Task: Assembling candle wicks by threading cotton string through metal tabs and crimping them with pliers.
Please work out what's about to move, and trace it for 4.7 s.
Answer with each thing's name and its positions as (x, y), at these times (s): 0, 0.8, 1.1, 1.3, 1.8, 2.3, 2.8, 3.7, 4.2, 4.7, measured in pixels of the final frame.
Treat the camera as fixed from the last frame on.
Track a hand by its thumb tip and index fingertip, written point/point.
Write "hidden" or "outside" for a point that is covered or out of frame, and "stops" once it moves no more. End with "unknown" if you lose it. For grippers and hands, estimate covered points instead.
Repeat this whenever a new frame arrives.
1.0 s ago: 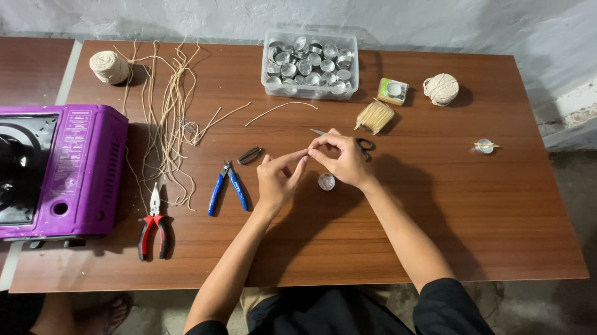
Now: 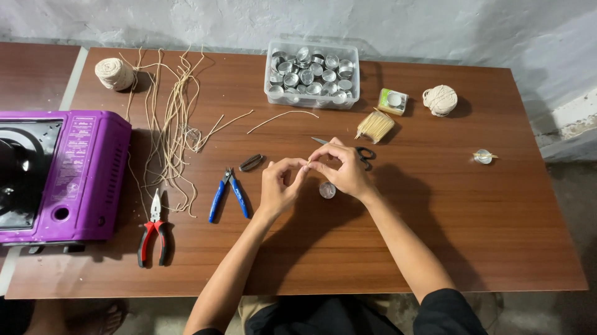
short piece of cotton wick: (308, 164) (315, 170) (319, 179) (319, 179) (310, 170) (311, 169) (312, 173) (309, 163) (307, 162) (310, 174)
left hand: (308, 168)/(309, 164) (312, 176)/(313, 172) (312, 185)/(313, 181) (314, 184)/(312, 183) (308, 175)/(308, 171) (309, 175)/(310, 171) (315, 176)/(314, 176) (304, 170)/(305, 167) (303, 167)/(304, 165) (307, 176)/(308, 177)
right hand: (308, 164)/(310, 162) (318, 168)/(321, 167) (318, 173)/(325, 171) (319, 177)/(325, 174) (317, 173)/(316, 165) (316, 167)/(312, 148) (314, 172)/(309, 155) (313, 168)/(315, 165) (312, 167)/(310, 164) (314, 170)/(314, 170)

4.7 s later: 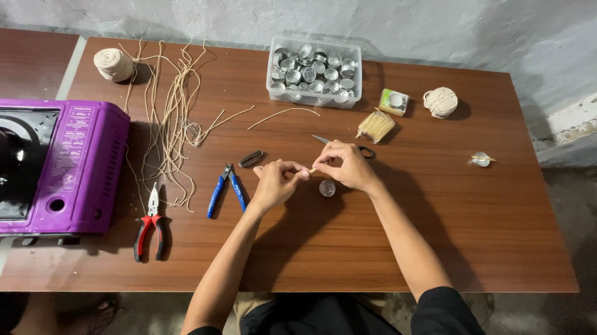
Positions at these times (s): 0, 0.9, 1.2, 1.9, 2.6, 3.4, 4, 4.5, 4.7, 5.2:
short piece of cotton wick: (312, 171) (312, 166) (315, 181) (302, 161) (312, 180) (307, 175) (309, 167) (308, 170) (308, 170) (298, 166)
left hand: (308, 173)/(309, 174) (307, 172)/(307, 172) (308, 186)/(308, 185) (298, 166)/(300, 166) (307, 184)/(306, 182) (304, 177)/(307, 178) (302, 172)/(300, 171) (307, 176)/(305, 173) (307, 177)/(304, 173) (308, 170)/(309, 166)

